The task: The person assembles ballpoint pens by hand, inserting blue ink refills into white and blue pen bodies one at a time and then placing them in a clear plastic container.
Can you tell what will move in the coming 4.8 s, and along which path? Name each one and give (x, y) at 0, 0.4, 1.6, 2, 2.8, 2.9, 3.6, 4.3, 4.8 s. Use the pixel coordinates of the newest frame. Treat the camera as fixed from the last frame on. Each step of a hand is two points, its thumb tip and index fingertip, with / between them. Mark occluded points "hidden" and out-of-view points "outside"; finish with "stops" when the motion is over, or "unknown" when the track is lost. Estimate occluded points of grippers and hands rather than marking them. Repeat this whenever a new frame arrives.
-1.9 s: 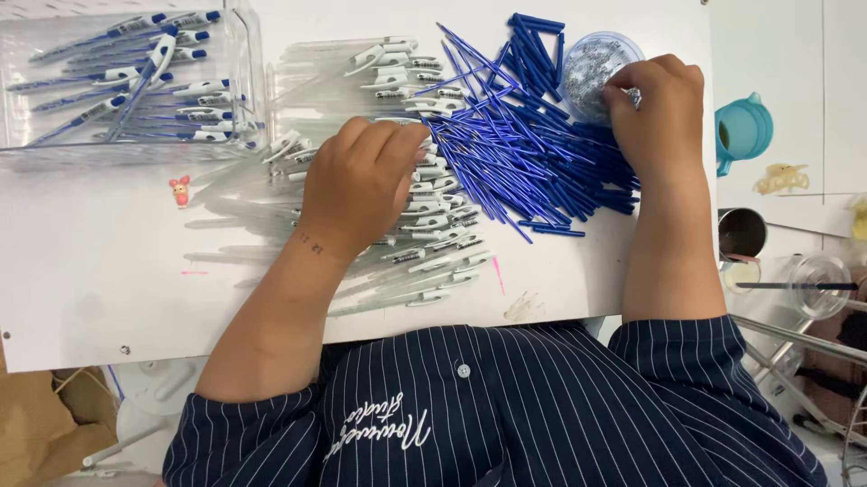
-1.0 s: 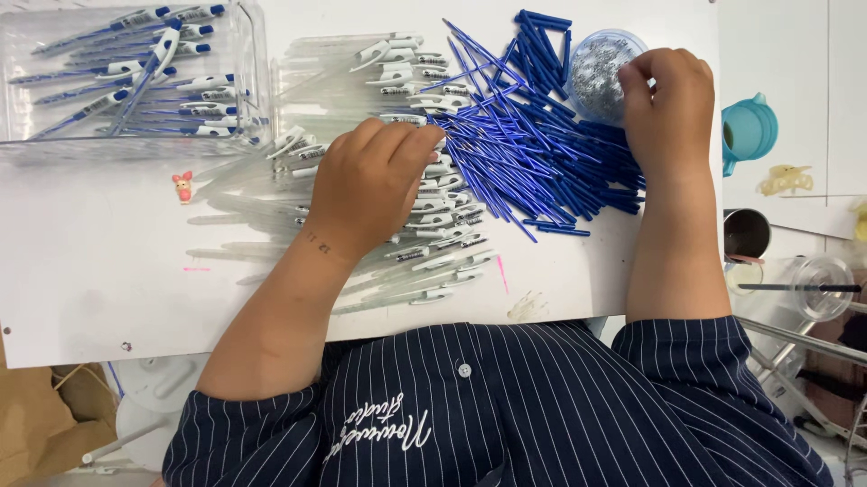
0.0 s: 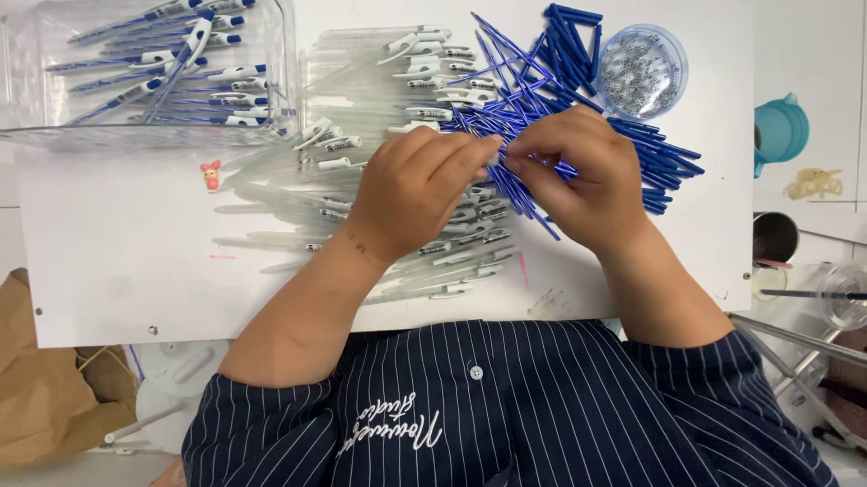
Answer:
clear pen barrel with white clip: (444, 157) (442, 153) (429, 145) (438, 151) (424, 148) (432, 148) (426, 150) (434, 154) (440, 158)
thin blue ink refill: hidden hidden (523, 123) (515, 145) hidden hidden hidden hidden hidden
dark blue pen plunger: hidden hidden hidden hidden hidden hidden (600, 74) (522, 127) (522, 151)
left hand: (481, 161)/(499, 137) (470, 152)/(487, 128) (453, 137)/(472, 114) (466, 147)/(485, 131) (458, 142)/(466, 119) (461, 141)/(471, 122) (457, 145)/(462, 124) (476, 151)/(475, 128) (476, 157)/(482, 135)
right hand: (514, 158)/(508, 151) (508, 148)/(525, 106) (548, 116)/(544, 117) (533, 136)/(527, 137) (580, 78)/(583, 67) (574, 79)/(577, 63) (601, 71)/(597, 66) (553, 121)/(551, 121) (517, 157)/(506, 148)

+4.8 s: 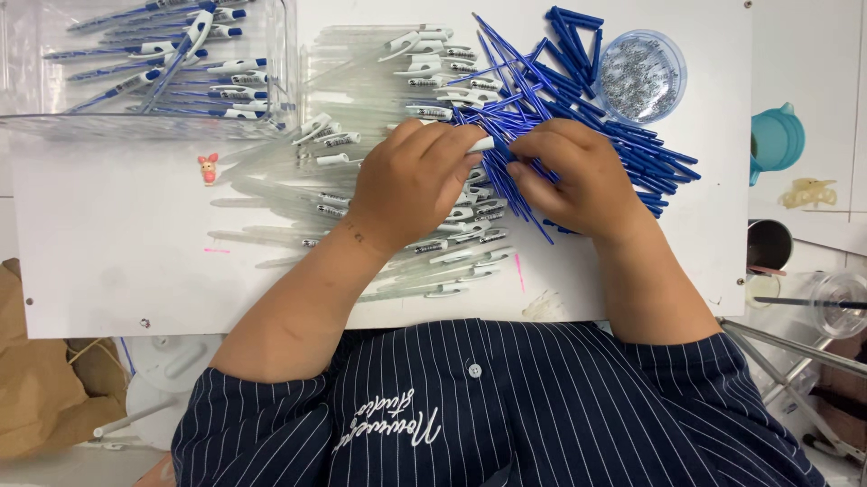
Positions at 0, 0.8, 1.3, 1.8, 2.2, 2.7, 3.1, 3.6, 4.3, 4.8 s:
clear pen barrel with white clip: (440, 156) (446, 160) (448, 164) (475, 154) (477, 147) (466, 122) (217, 23) (220, 43) (219, 51) (219, 51)
clear pen barrel with white clip: (370, 61) (370, 61) (370, 61) (370, 61) (370, 61) (370, 61) (370, 61) (370, 61) (374, 85) (426, 101)
dark blue pen plunger: (522, 150) (537, 144) (524, 153) (535, 144) (536, 137) (522, 103) hidden hidden hidden hidden
left hand: (476, 155)/(482, 133) (479, 165)/(482, 141) (482, 168)/(488, 145) (474, 165)/(480, 130) (471, 158)/(473, 141) (453, 131)/(468, 107) (222, 40)/(208, 5) (252, 38)/outside (369, 93)/(373, 85) (411, 111)/(426, 98)
right hand: (516, 156)/(505, 147) (537, 153)/(554, 136) (520, 154)/(522, 142) (545, 136)/(523, 159) (550, 124)/(543, 132) (591, 110)/(545, 110) (625, 77)/(624, 52) (616, 77)/(626, 49) (634, 77)/(641, 62) (653, 54)/(656, 67)

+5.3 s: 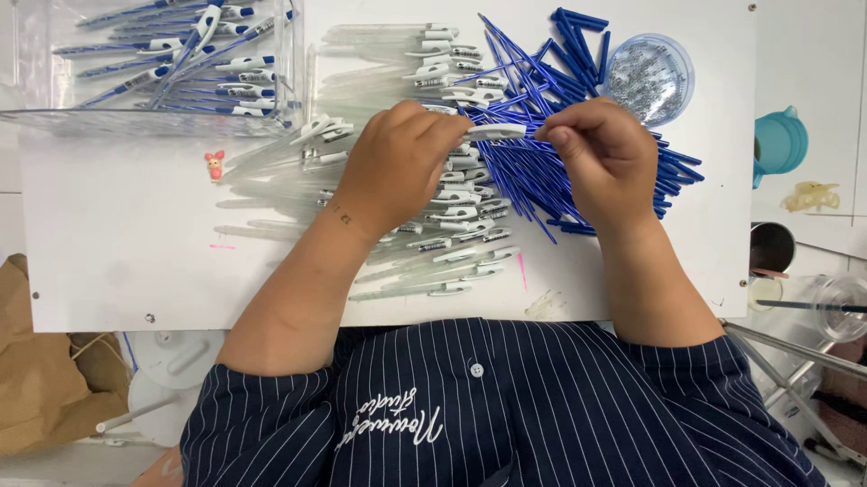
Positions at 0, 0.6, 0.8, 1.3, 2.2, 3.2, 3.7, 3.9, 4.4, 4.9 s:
clear pen barrel with white clip: (463, 135) (468, 135) (469, 137) (434, 94) (462, 124) (471, 137) (456, 113) (457, 114) (459, 116) (464, 122)
thin blue ink refill: hidden hidden hidden hidden (619, 133) (592, 129) hidden hidden hidden hidden
dark blue pen plunger: hidden hidden hidden hidden hidden hidden (572, 111) (572, 111) (569, 94) (558, 110)
left hand: (447, 139)/(465, 132) (450, 140)/(468, 135) (451, 140)/(472, 135) (425, 110)/(434, 102) (451, 130)/(465, 118) (453, 144)/(468, 143) (438, 120)/(457, 112) (441, 121)/(455, 119) (439, 122)/(459, 117) (446, 130)/(467, 114)
right hand: (554, 121)/(554, 120) (533, 136)/(537, 110) (539, 132)/(536, 110) (520, 150)/(525, 131) (584, 132)/(569, 119) (536, 144)/(530, 119) (570, 115)/(567, 100) (570, 119)/(570, 118) (591, 102)/(584, 93) (596, 107)/(594, 103)

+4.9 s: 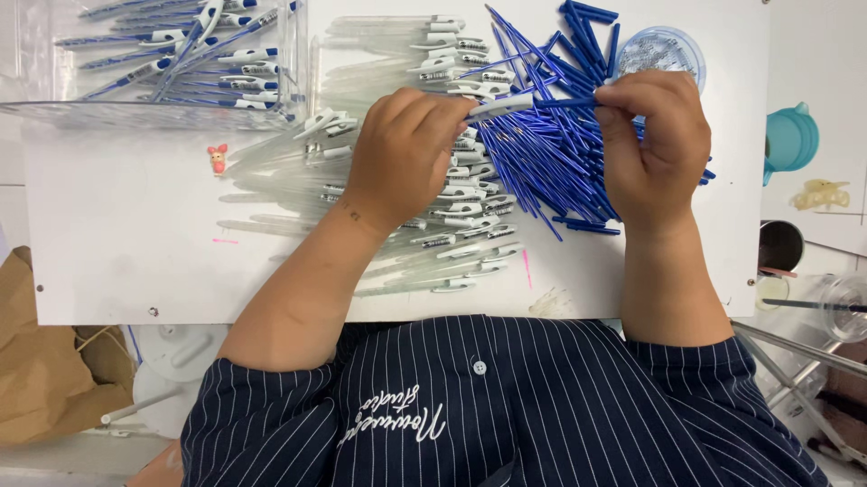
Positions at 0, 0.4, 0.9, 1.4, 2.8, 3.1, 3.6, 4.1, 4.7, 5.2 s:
clear pen barrel with white clip: (470, 115) (479, 131) (476, 133) (484, 135) (190, 19) (174, 32) hidden hidden hidden hidden
dark blue pen plunger: (566, 103) (552, 119) (538, 124) (546, 124) (199, 4) hidden hidden hidden hidden hidden
left hand: (451, 123)/(473, 107) (462, 138)/(472, 133) (457, 142)/(470, 138) (461, 145)/(473, 143) (186, 29)/outside (402, 87)/(414, 57) (438, 129)/(431, 128) (437, 127)/(439, 126) (434, 132)/(444, 120) (445, 144)/(431, 140)
right hand: (605, 100)/(603, 97) (586, 106)/(572, 121) (570, 116)/(559, 125) (564, 124)/(564, 119) (632, 70)/(668, 28) (691, 51)/(701, 31) (658, 60)/(653, 55) (666, 50)/(662, 63) (643, 66)/(661, 65) (640, 61)/(644, 68)

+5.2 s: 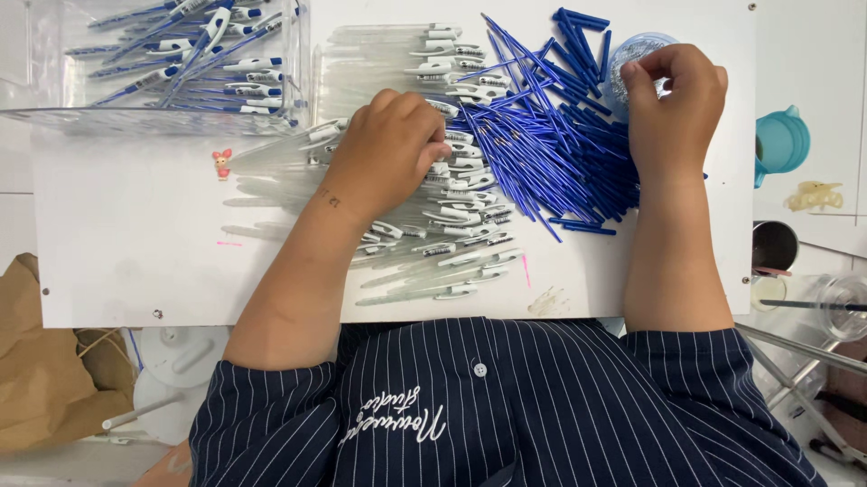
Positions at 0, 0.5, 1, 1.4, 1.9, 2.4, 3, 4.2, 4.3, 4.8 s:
clear pen barrel with white clip: (401, 139) (430, 144) (443, 159) (435, 144) (423, 138) (434, 152) (442, 161) (426, 126) (429, 127) (434, 126)
thin blue ink refill: hidden hidden hidden hidden (539, 148) (540, 186) (557, 158) hidden hidden hidden
tiny metal spring: (633, 65) (525, 130) (499, 151) hidden hidden hidden hidden hidden hidden hidden
left hand: (444, 149)/(430, 145) (478, 151)/(469, 135) (489, 169)/(491, 142) (483, 151)/(472, 123) (454, 127)/(460, 119) (469, 141)/(477, 129) (480, 153)/(489, 144) (451, 121)/(459, 104) (450, 126)/(463, 106) (448, 126)/(467, 109)
right hand: (632, 66)/(636, 73) (540, 132)/(533, 128) (514, 148)/(503, 142) (506, 155)/(521, 111) (541, 124)/(533, 130) (544, 169)/(538, 124) (536, 159)/(503, 129) (602, 113)/(600, 112) (598, 113)/(594, 105) (589, 108)/(592, 105)

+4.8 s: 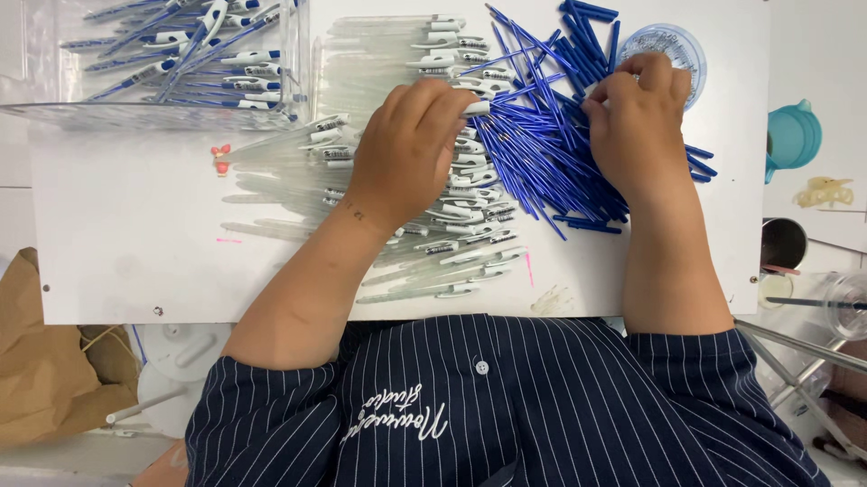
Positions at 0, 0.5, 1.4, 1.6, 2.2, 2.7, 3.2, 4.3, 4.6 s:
clear pen barrel with white clip: (436, 120) (460, 144) (462, 157) (457, 156) (464, 141) (475, 138) stops
dark blue pen plunger: (593, 100) (530, 131) (516, 157) (512, 157) (530, 128) (540, 126) (536, 126) (531, 131) (531, 131)
left hand: (450, 120)/(470, 103) (476, 146)/(501, 108) (480, 171)/(511, 116) (483, 169)/(502, 102) (478, 159)/(482, 90) (462, 150)/(458, 152) (462, 146)/(465, 142) stops
right hand: (595, 102)/(599, 98) (541, 134)/(543, 131) (523, 147)/(528, 121) (516, 150)/(524, 119) (558, 125)/(554, 120) (571, 117)/(561, 121) (565, 108)/(551, 126) (546, 123)/(537, 122) (543, 125)/(532, 130)

